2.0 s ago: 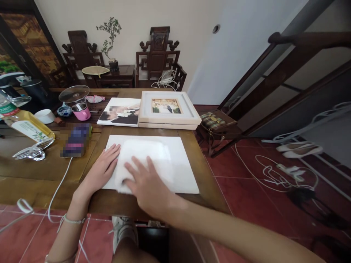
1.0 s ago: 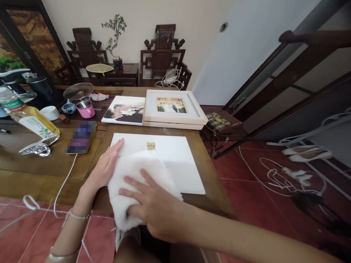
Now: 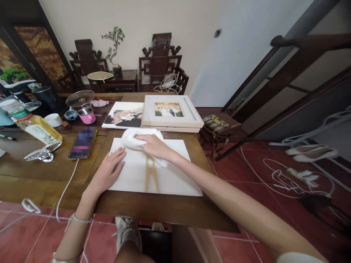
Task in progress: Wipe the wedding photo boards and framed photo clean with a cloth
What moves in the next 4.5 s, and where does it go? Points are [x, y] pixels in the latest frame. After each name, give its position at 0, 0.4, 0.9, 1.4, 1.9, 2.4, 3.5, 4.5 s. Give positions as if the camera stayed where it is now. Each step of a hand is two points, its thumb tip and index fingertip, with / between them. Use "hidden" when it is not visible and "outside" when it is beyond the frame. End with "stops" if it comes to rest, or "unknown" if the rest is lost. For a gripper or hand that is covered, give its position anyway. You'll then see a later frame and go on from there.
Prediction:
white fluffy cloth: [143, 140] [176, 144] [146, 139] [184, 142] [181, 162] [177, 148] [178, 168] [168, 178]
right hand: [145, 146]/[130, 144] [182, 154]/[165, 150] [145, 151]/[131, 150] [188, 151]/[171, 149] [205, 183]/[182, 187] [192, 166]/[175, 170] [191, 194]/[167, 191] [170, 208]/[151, 203]

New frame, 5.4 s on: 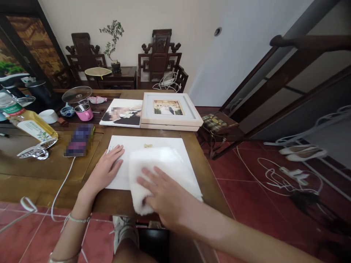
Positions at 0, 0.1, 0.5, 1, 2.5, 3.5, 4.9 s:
white fluffy cloth: [160, 174] [160, 181] [149, 141] [151, 178] [126, 140] [177, 160] [174, 148]
right hand: [154, 206]/[145, 201] [154, 214]/[145, 208] [141, 157]/[132, 153] [136, 208]/[131, 201] [118, 143]/[111, 148] [198, 181]/[175, 185] [184, 171]/[165, 169]

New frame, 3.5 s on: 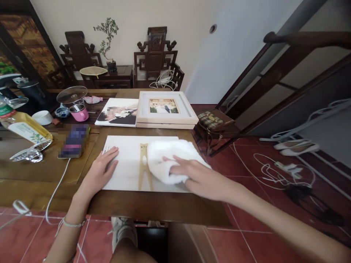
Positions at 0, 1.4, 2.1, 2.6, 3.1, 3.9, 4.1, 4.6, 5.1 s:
white fluffy cloth: [172, 159] [169, 147] [162, 146] [149, 186] [150, 139] [145, 151] [148, 139] [143, 174] [128, 167]
left hand: [118, 162]/[121, 152] [118, 162]/[121, 152] [118, 162]/[121, 152] [118, 162]/[121, 152] [119, 161]/[122, 152] [118, 162]/[121, 152] [118, 161]/[121, 152] [116, 162]/[122, 152] [102, 156]/[109, 142]
right hand: [193, 180]/[171, 184] [179, 169]/[161, 168] [158, 156]/[149, 154] [166, 218]/[137, 218] [146, 148]/[135, 147] [150, 173]/[133, 172] [144, 157]/[131, 150] [144, 207]/[130, 201] [127, 193]/[116, 191]

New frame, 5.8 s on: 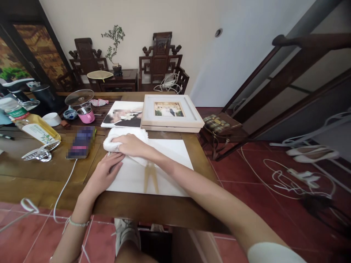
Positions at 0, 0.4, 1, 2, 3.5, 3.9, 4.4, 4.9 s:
white fluffy cloth: [126, 140] [157, 143] [185, 177] [180, 160] [160, 195] [155, 146] [147, 174] [147, 163]
right hand: [124, 146]/[115, 149] [159, 147]/[150, 148] [209, 205]/[191, 208] [194, 177]/[179, 180] [177, 232]/[149, 232] [152, 157]/[140, 157] [152, 202]/[135, 198] [143, 190]/[130, 182]

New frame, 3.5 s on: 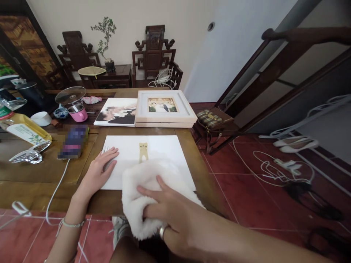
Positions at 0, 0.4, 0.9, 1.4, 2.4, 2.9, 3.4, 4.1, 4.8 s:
white fluffy cloth: [154, 191] [148, 142] [141, 171] [140, 160] [138, 175] [122, 139] [162, 140] [169, 143] [176, 162]
right hand: [171, 226]/[143, 229] [146, 154]/[134, 154] [146, 198]/[130, 196] [138, 187]/[124, 180] [147, 201]/[134, 204] [117, 145]/[109, 148] [160, 145]/[154, 148] [172, 152]/[169, 155] [191, 182]/[177, 184]

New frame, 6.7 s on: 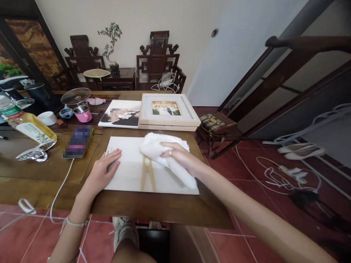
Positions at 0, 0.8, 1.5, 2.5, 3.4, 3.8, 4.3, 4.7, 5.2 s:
white fluffy cloth: [166, 151] [151, 147] [146, 160] [148, 149] [178, 155] [176, 157] [182, 174] [176, 159] [157, 167]
right hand: [163, 153]/[153, 150] [145, 153]/[141, 156] [154, 175]/[142, 180] [145, 156]/[143, 160] [183, 166]/[173, 165] [183, 166]/[172, 164] [199, 191]/[184, 192] [185, 165]/[172, 163] [164, 186]/[147, 187]

